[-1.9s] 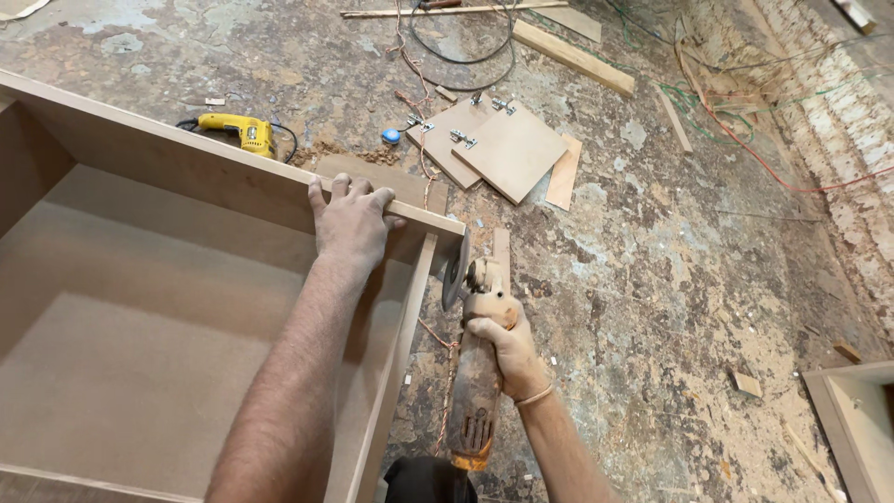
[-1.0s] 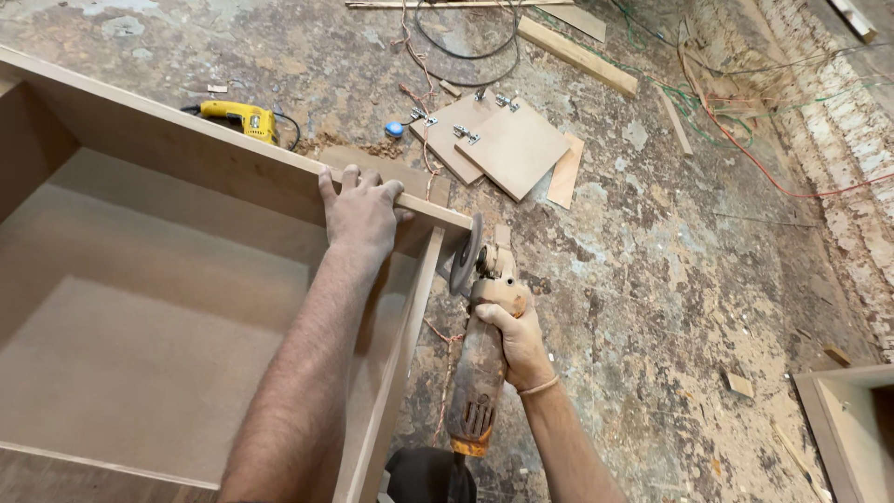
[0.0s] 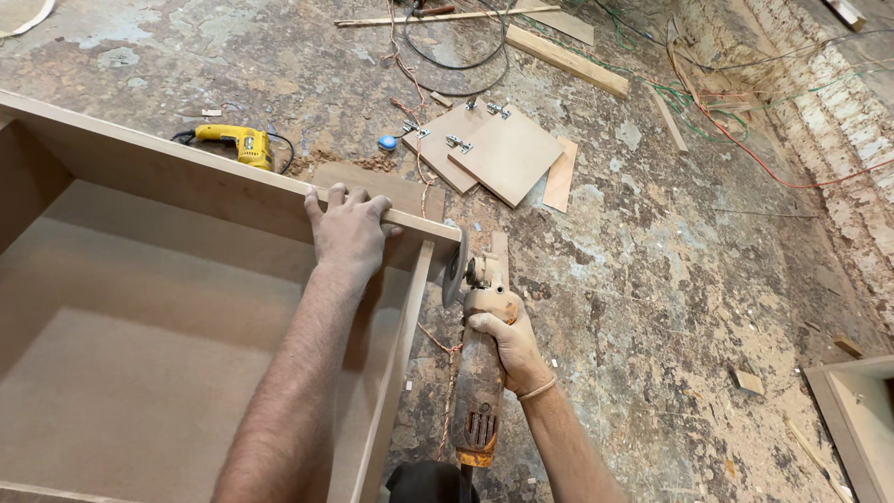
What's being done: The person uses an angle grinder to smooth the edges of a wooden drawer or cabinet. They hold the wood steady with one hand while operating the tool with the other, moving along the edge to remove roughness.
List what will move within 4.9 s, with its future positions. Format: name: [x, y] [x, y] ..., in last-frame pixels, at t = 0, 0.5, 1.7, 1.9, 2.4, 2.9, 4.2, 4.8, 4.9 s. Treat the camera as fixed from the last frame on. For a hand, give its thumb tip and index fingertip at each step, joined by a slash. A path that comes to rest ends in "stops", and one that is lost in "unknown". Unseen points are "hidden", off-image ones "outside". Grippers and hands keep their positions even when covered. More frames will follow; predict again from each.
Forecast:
angle grinder: [481, 354] [464, 372] [466, 368] [459, 378] [466, 371] [473, 358] [486, 337] [491, 325] [492, 322]
wooden drawer: [193, 314] [188, 316] [185, 320] [187, 317] [189, 310] [194, 304] [206, 297] stops
left hand: [398, 231]/[384, 212] [396, 232]/[380, 210] [388, 232]/[375, 206] [393, 231]/[379, 208] [400, 227]/[386, 203] [413, 225]/[397, 206] [417, 223]/[408, 197] [413, 225]/[399, 206] [411, 227]/[399, 207]
right hand: [475, 320]/[479, 304] [457, 340]/[462, 325] [462, 334]/[471, 313] [452, 343]/[457, 327] [460, 338]/[462, 329] [470, 323]/[469, 312] [483, 304]/[481, 290] [490, 291]/[489, 274] [491, 291]/[489, 273]

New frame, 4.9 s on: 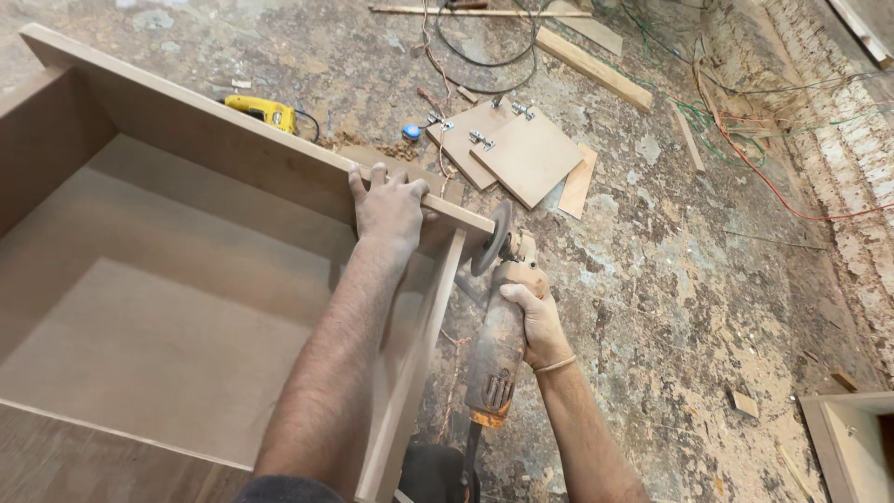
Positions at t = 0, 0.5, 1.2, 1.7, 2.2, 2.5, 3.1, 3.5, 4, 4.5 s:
angle grinder: [503, 321] [508, 309] [488, 348] [488, 349] [488, 337] [497, 330] [515, 311] [519, 307] [518, 304] [507, 336]
right hand: [506, 291]/[504, 273] [510, 277]/[512, 258] [487, 314]/[494, 297] [486, 318]/[491, 302] [486, 307]/[490, 293] [497, 299]/[498, 284] [518, 280]/[519, 260] [523, 275]/[521, 261] [522, 272]/[522, 260] [507, 305]/[513, 286]

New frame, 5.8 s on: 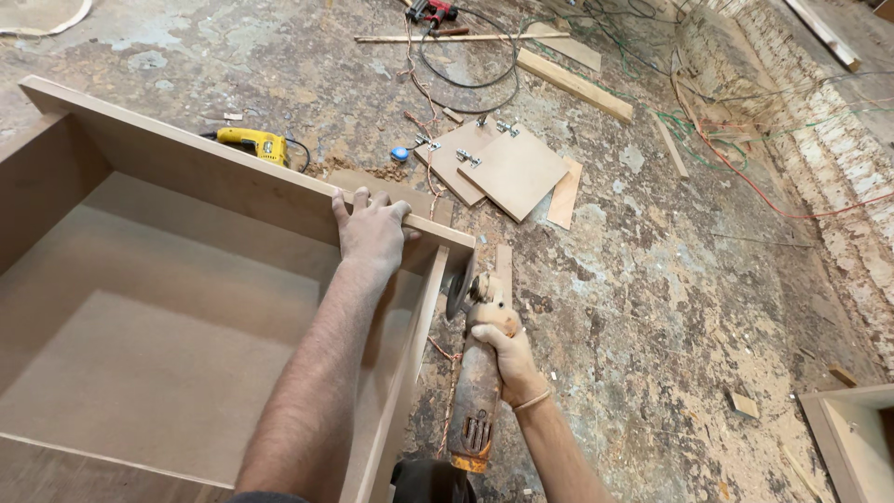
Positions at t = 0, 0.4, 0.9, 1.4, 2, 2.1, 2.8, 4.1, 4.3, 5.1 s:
angle grinder: [479, 365] [473, 371] [457, 391] [447, 386] [450, 386] [451, 385] [450, 391] [487, 361] [497, 343] [474, 364]
wooden drawer: [210, 300] [202, 306] [190, 317] [185, 319] [193, 317] [194, 317] [195, 313] [213, 296] [216, 293] [208, 301]
left hand: [417, 237]/[404, 216] [406, 238]/[395, 215] [380, 239]/[371, 216] [379, 241]/[372, 218] [390, 240]/[380, 218] [391, 241]/[381, 217] [396, 239]/[385, 216] [426, 232]/[413, 212] [426, 232]/[414, 213] [418, 236]/[404, 216]
right hand: [476, 330]/[484, 311] [466, 336]/[472, 321] [452, 358]/[457, 346] [443, 348]/[450, 330] [444, 348]/[452, 331] [443, 348]/[450, 332] [448, 356]/[453, 348] [487, 326]/[486, 313] [500, 313]/[499, 296] [472, 332]/[475, 317]

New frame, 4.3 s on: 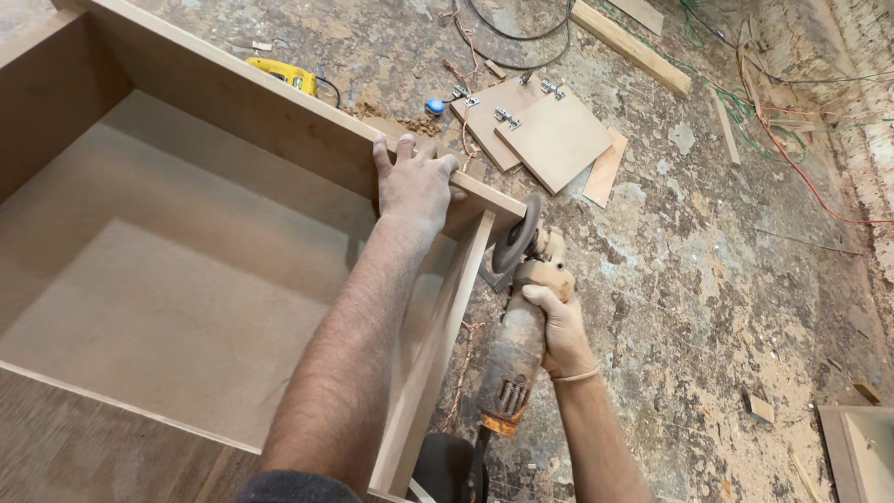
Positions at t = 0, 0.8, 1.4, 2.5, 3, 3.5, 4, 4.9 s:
angle grinder: [521, 321] [493, 338] [530, 316] [679, 377] [672, 373] [675, 376] [664, 369] [641, 328]
wooden drawer: [237, 238] [229, 244] [228, 244] [47, 304] [70, 309] [65, 308] [64, 333] [68, 336]
left hand: [460, 197]/[448, 174] [450, 200]/[438, 176] [443, 196]/[432, 172] [334, 402]/[269, 355] [379, 451]/[362, 391] [346, 427]/[360, 389] [349, 447]/[319, 409] [609, 426]/[614, 356]
right hand: [529, 291]/[529, 272] [495, 306]/[499, 291] [537, 279]/[538, 258] [703, 363]/[682, 335] [701, 357]/[675, 335] [706, 358]/[675, 333] [697, 352]/[668, 330] [653, 310]/[624, 294]

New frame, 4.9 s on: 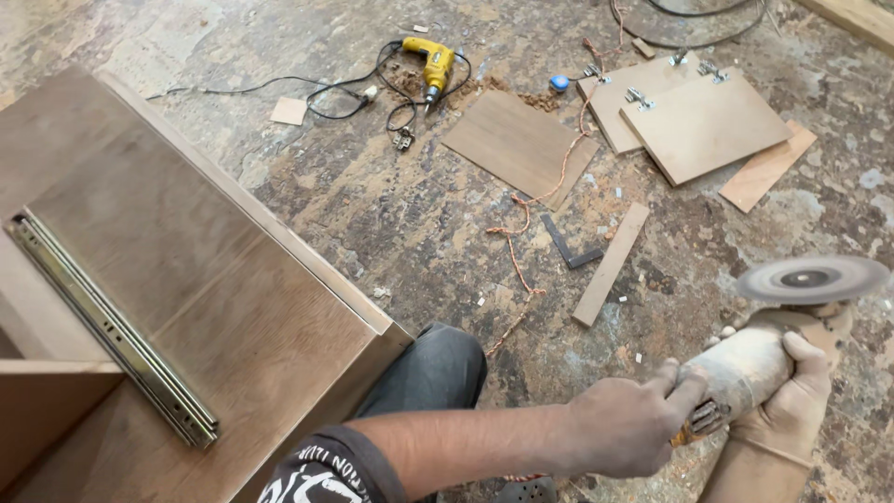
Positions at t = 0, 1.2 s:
angle grinder: [754, 356] [640, 416]
left hand: [660, 439]/[693, 368] [625, 484]/[611, 423]
right hand: [790, 347]/[755, 322] [612, 397]/[624, 402]

